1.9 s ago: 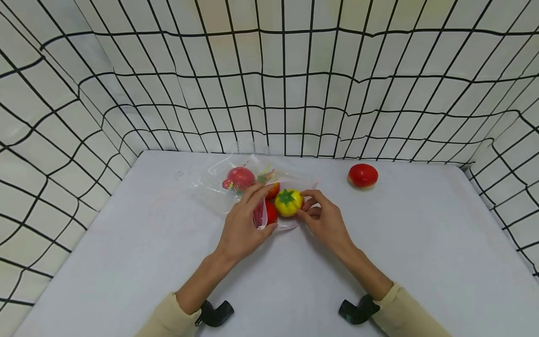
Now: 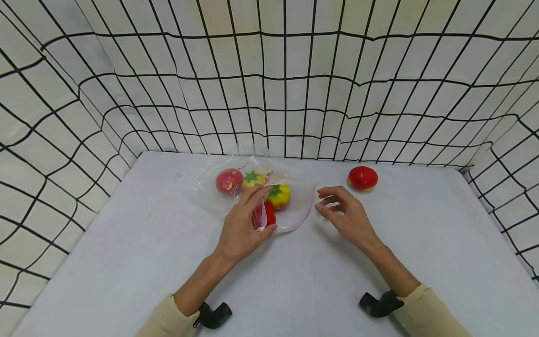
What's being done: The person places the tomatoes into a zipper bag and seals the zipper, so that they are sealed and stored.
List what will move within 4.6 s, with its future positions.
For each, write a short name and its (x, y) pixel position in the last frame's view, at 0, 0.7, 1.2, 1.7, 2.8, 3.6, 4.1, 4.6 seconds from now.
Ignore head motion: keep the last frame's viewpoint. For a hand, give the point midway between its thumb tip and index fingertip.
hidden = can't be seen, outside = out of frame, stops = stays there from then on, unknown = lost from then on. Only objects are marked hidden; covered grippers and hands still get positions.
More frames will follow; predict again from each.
red tomato: (363, 178) (363, 178) (363, 178) (362, 177) (362, 179) (362, 178) (358, 180) (352, 184)
right hand: (307, 200) (324, 189) (330, 185) (339, 180) (353, 175) (353, 178) (350, 178) (345, 184)

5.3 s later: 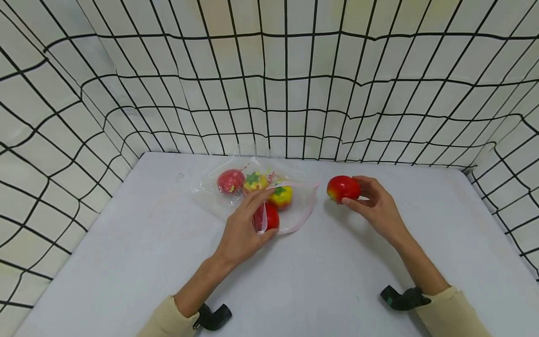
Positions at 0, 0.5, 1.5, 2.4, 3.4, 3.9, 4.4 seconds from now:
red tomato: (343, 189) (330, 196) (316, 202) (309, 205) (304, 204) (294, 206) (291, 206)
right hand: (337, 189) (325, 196) (312, 204) (303, 207) (299, 208) (295, 213) (289, 214)

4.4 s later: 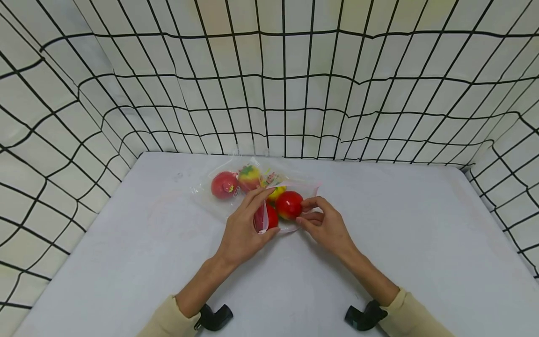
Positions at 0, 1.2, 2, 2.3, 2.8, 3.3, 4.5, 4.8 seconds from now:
clear plastic zipper bag: (255, 191) (255, 191) (256, 191) (256, 190) (257, 190) (263, 191) (276, 189) (280, 191)
red tomato: (290, 205) (281, 198) (281, 198) (281, 198) (281, 198) (283, 200) (300, 197) (304, 200)
yellow-topped tomato: (276, 193) (276, 193) (276, 193) (276, 193) (276, 193) (273, 181) (289, 183) (292, 182)
yellow-topped tomato: (249, 178) (249, 178) (249, 178) (249, 178) (249, 178) (249, 172) (265, 174) (267, 176)
red tomato: (224, 185) (224, 185) (224, 185) (224, 185) (224, 185) (225, 179) (241, 182) (244, 185)
red tomato: (266, 218) (266, 218) (266, 218) (266, 218) (266, 218) (260, 215) (273, 206) (278, 210)
left hand: (267, 210) (268, 216) (262, 216) (260, 217) (256, 216) (250, 222) (257, 217) (260, 218)
right hand: (288, 213) (291, 209) (309, 191) (306, 193) (305, 195) (310, 195) (330, 198) (332, 200)

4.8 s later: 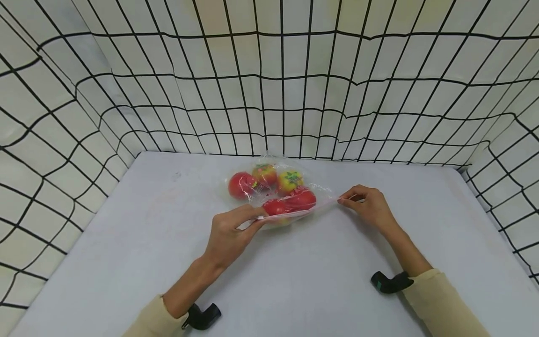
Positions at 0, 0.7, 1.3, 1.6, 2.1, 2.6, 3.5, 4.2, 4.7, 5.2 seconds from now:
right hand: (330, 200) (308, 202) (297, 214) (300, 209) (300, 208) (291, 213) (272, 216) stops

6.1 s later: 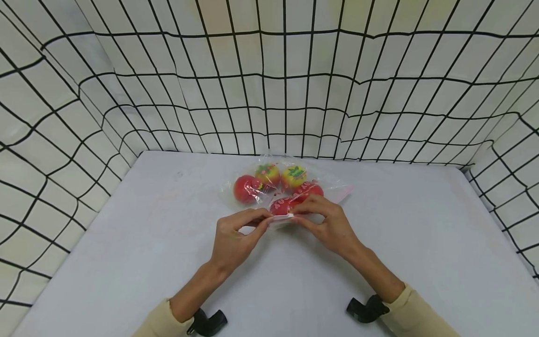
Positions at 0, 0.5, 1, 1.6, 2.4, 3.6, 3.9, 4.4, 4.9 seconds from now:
right hand: (282, 217) (283, 218) (284, 219) (286, 219) (290, 217) (295, 215) (297, 215) (299, 213) (301, 212)

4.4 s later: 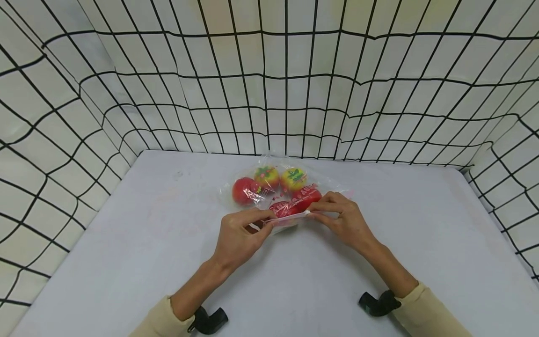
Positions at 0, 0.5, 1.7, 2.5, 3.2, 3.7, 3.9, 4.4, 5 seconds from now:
right hand: (299, 214) (301, 212) (304, 211) (306, 209) (307, 207) (309, 207) (309, 207) (312, 205) (314, 204)

